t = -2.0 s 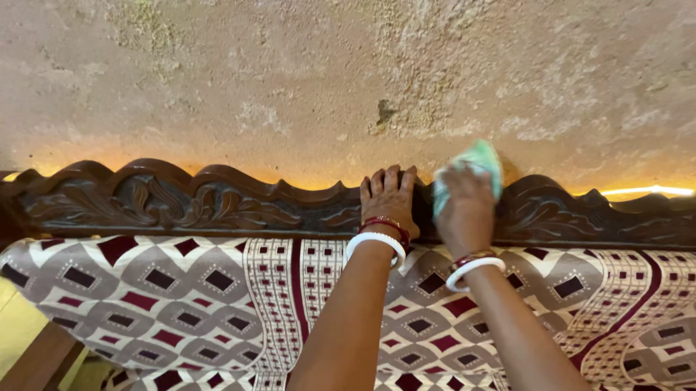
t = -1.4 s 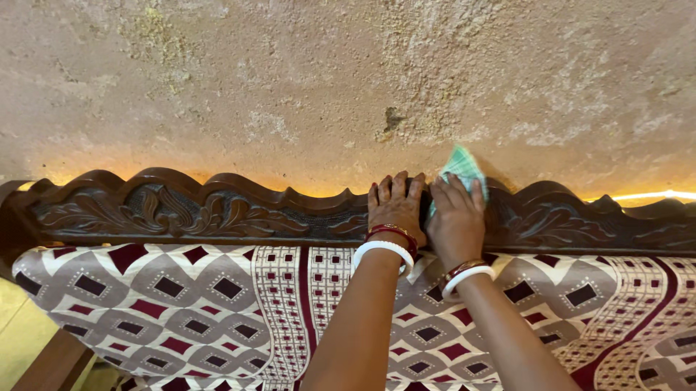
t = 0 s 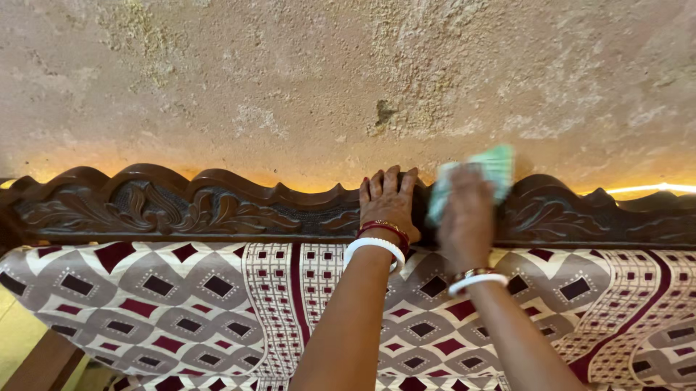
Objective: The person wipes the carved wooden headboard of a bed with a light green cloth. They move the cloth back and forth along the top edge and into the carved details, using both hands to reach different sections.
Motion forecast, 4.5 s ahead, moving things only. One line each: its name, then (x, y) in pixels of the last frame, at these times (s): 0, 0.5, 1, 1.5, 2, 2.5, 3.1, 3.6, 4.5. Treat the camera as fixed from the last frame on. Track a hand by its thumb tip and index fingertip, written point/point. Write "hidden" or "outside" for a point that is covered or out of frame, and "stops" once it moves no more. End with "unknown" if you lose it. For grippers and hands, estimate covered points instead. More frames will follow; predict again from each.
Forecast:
light green cloth: (474, 178) (520, 197) (465, 222) (500, 214) (483, 169) (534, 219) (540, 230) (502, 223) (504, 205)
left hand: (412, 237)/(413, 169) (415, 235)/(416, 166) (437, 240)/(421, 166) (490, 221)/(487, 190) (451, 232)/(448, 185) (453, 226)/(472, 157) (475, 204)/(464, 156) (454, 221)/(469, 157) (453, 224)/(460, 160)
right hand: (454, 199)/(453, 173) (530, 197)/(536, 193) (460, 213)/(463, 201) (507, 218)/(502, 194) (488, 192)/(477, 165) (540, 225)/(544, 210) (532, 236)/(542, 224) (503, 236)/(502, 225) (502, 219)/(510, 205)

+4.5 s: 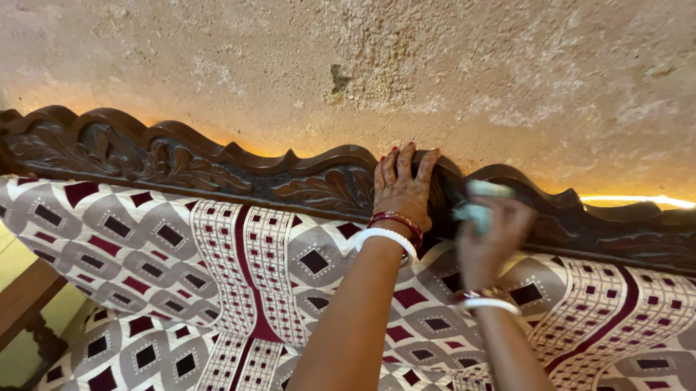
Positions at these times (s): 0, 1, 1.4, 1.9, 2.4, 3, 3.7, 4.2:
light green cloth: (480, 205) (419, 189) (447, 198) (422, 193) (404, 211) (410, 230) (424, 199) (435, 202)
left hand: (421, 218)/(436, 148) (364, 203)/(387, 151) (358, 208)/(386, 159) (362, 191)/(391, 160) (364, 192)/(391, 159) (364, 186)/(388, 161) (356, 194)/(389, 162) (364, 190)/(391, 162)
right hand: (476, 220)/(485, 206) (412, 203)/(420, 189) (442, 206)/(455, 194) (421, 205)/(430, 189) (407, 223)/(410, 207) (410, 223)/(417, 218) (423, 202)/(438, 196) (432, 211)/(447, 203)

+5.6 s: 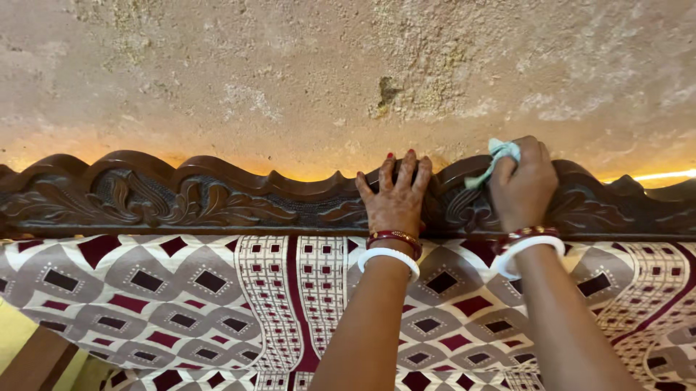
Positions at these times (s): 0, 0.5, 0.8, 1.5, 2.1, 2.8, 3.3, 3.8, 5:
light green cloth: (497, 159) (494, 153) (452, 157) (443, 157) (481, 162) (457, 149) (521, 214) (560, 218) (531, 225)
left hand: (413, 214)/(424, 161) (408, 199)/(424, 158) (402, 195)/(419, 159) (395, 198)/(418, 159) (404, 209)/(417, 156) (392, 196)/(415, 153) (407, 220)/(411, 158) (413, 224)/(410, 151) (536, 265)/(529, 195)
right hand: (508, 153)/(510, 147) (503, 151)/(504, 145) (441, 187)/(435, 166) (436, 182)/(436, 169) (474, 154)/(488, 153) (441, 179)/(440, 161) (498, 225)/(508, 205) (549, 240)/(551, 223) (530, 247)/(535, 231)

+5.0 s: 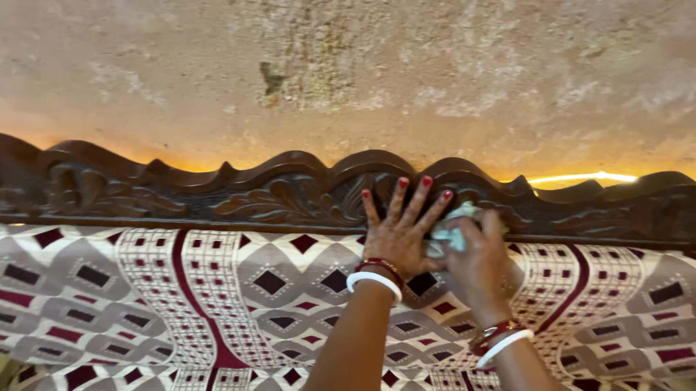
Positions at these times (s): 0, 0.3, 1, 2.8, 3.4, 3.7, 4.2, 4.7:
light green cloth: (457, 226) (575, 227) (503, 220) (549, 234) (573, 234) (587, 235) (589, 228) (588, 238)
left hand: (453, 269)/(448, 196) (454, 257)/(446, 196) (444, 243)/(452, 200) (432, 240)/(437, 194) (430, 239)/(437, 194) (434, 240)/(440, 194) (443, 238)/(448, 191) (565, 284)/(579, 189)
right hand: (455, 249)/(458, 232) (543, 229)/(561, 219) (476, 229)/(495, 214) (537, 240)/(549, 233) (556, 242)/(569, 234) (574, 244)/(590, 242) (575, 236)/(596, 236) (587, 252)/(599, 239)

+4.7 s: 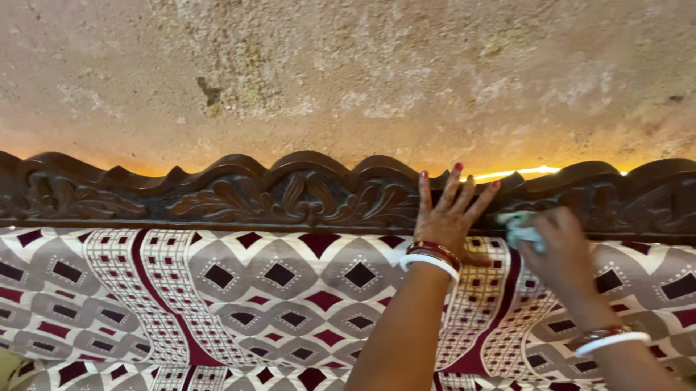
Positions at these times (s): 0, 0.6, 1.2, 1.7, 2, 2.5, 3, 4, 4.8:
light green cloth: (523, 229) (535, 226) (530, 214) (508, 206) (530, 206) (491, 214) (482, 218) (410, 151) (361, 154)
left hand: (490, 270)/(497, 182) (482, 265)/(490, 182) (477, 264)/(488, 185) (455, 245)/(473, 180) (455, 245)/(474, 177) (453, 218)/(494, 174) (447, 217)/(488, 177) (358, 219)/(353, 143) (303, 212)/(292, 151)
right hand: (523, 243)/(532, 230) (516, 241)/(526, 228) (516, 236)/(526, 220) (488, 215)/(506, 201) (504, 211)/(526, 198) (476, 226)/(486, 210) (464, 231)/(475, 216) (408, 161)/(410, 146) (345, 183)/(347, 156)

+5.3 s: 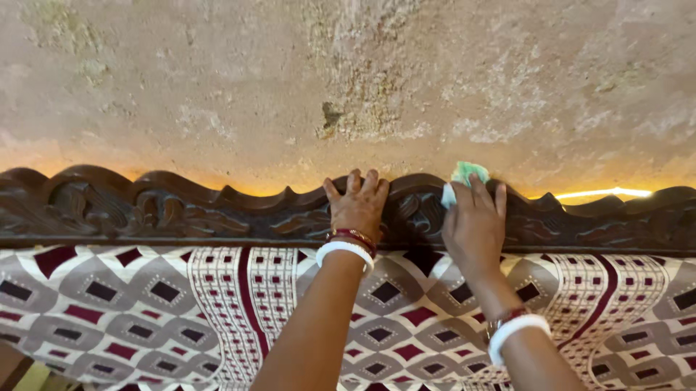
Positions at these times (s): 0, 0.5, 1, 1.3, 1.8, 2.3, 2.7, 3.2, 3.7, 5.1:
light green cloth: (463, 179) (452, 184) (436, 184) (459, 225) (391, 191) (402, 187) (388, 203) hidden hidden (420, 200)
left hand: (380, 232)/(384, 180) (378, 220)/(390, 181) (377, 238)/(389, 190) (382, 246)/(387, 175) (354, 221)/(381, 183) (362, 209)/(378, 180) (369, 209)/(379, 168) (365, 210)/(379, 177) (369, 205)/(378, 171) (380, 238)/(380, 184)
right hand: (454, 205)/(456, 185) (444, 193)/(445, 183) (430, 184)/(437, 178) (428, 171)/(435, 183) (394, 195)/(393, 171) (388, 211)/(384, 191) (395, 196)/(392, 192) (386, 189)/(392, 183) (392, 192)/(399, 187) (424, 175)/(430, 179)

